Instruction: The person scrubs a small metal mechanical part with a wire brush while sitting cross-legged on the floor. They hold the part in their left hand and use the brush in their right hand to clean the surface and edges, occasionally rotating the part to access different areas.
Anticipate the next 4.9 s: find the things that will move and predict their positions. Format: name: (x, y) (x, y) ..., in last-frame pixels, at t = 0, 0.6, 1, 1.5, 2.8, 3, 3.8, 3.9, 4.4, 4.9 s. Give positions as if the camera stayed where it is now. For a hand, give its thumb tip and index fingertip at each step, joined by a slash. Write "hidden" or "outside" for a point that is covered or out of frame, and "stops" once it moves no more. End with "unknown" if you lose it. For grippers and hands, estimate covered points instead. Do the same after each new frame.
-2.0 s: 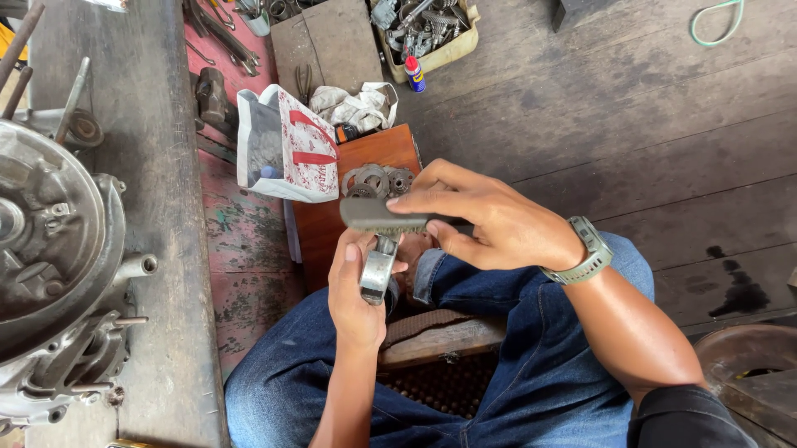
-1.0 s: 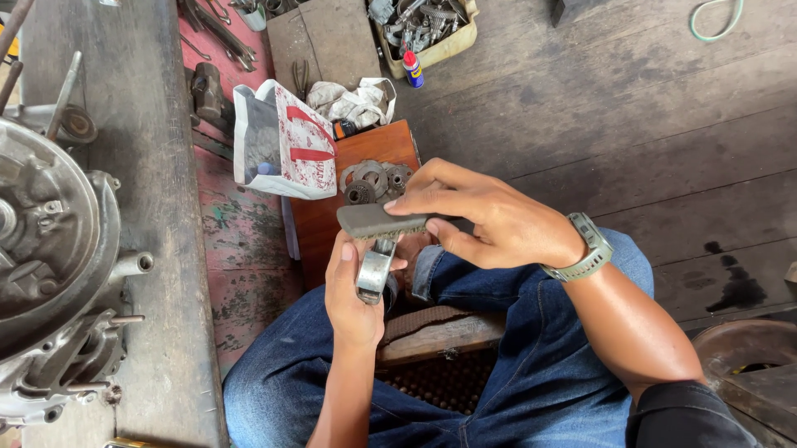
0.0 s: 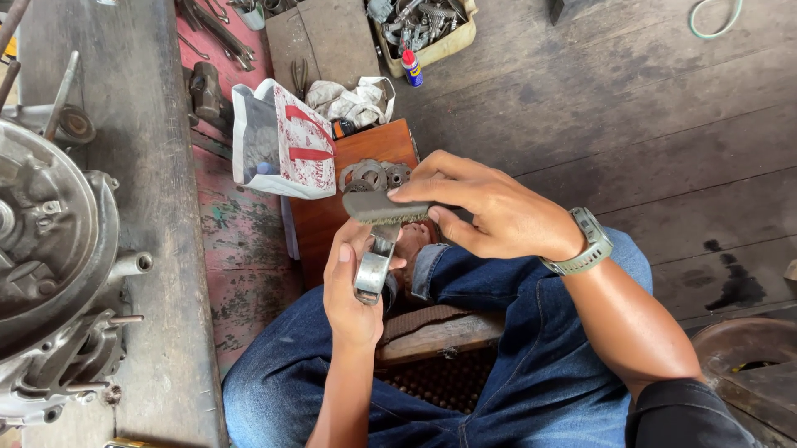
gray wire brush: (384, 207) (386, 208) (391, 214) (396, 206) (390, 210) (385, 225) (385, 224) (386, 224) (385, 225) (387, 217)
right hand: (442, 217)/(398, 196) (445, 216)/(400, 199) (447, 220)/(405, 204) (449, 212)/(408, 196) (447, 215)/(404, 197) (440, 225)/(399, 214) (440, 225)/(399, 214) (441, 224)/(400, 213) (442, 226)/(400, 214) (443, 220)/(401, 206)

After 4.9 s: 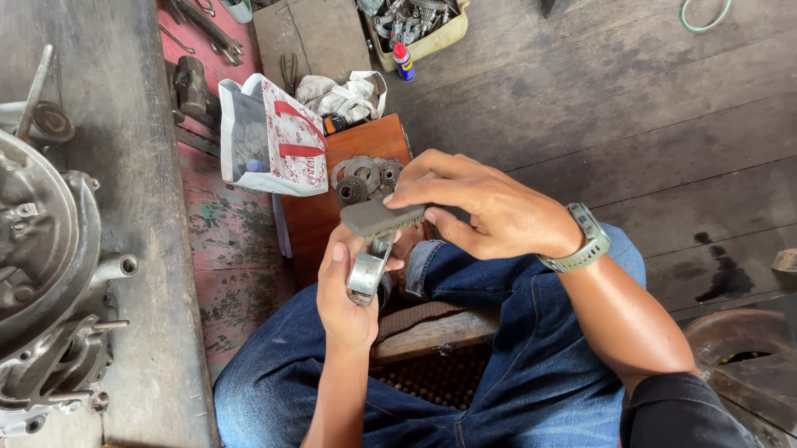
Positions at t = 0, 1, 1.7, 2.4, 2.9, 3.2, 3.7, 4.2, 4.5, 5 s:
gray wire brush: (381, 215) (381, 223) (386, 208) (367, 221) (357, 245) (359, 243) (360, 239) (360, 228) stops
left hand: (336, 246)/(371, 214) (334, 244)/(365, 207) (334, 241)/(362, 209) (333, 234)/(358, 209) (340, 236)/(353, 207) (342, 236)/(355, 210) (340, 232)/(357, 208) (336, 237)/(357, 213) (336, 240)/(361, 214) (344, 237)/(358, 200)
right hand: (439, 218)/(395, 204) (433, 226)/(396, 211) (431, 217)/(398, 202) (414, 231)/(376, 220) (408, 251)/(367, 243) (410, 249)/(370, 241) (411, 242)/(370, 236) (407, 241)/(371, 228) stops

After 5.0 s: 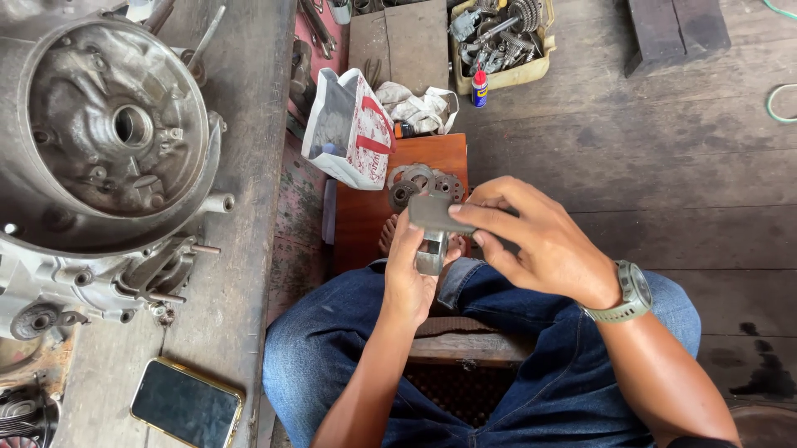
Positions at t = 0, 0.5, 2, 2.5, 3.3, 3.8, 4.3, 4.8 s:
gray wire brush: (446, 214) (463, 190) (475, 192) (468, 203) (476, 192) (461, 212) (466, 194) (452, 206)
small silver metal part: (431, 251) (439, 232) (440, 230) (442, 238) (441, 237) (434, 244) (438, 234) (431, 237)
left hand: (417, 223)/(431, 194) (436, 234)/(430, 183) (429, 231)/(424, 197) (420, 227)/(423, 194) (403, 226)/(425, 197) (402, 221)/(422, 199) (404, 219)/(420, 198) (395, 219)/(414, 199)
right hand: (482, 237)/(455, 215) (494, 211)/(469, 190) (512, 206)/(487, 196) (506, 215)/(482, 205) (517, 204)/(487, 191) (501, 216)/(472, 210) (499, 211)/(475, 189) (483, 232)/(459, 201)

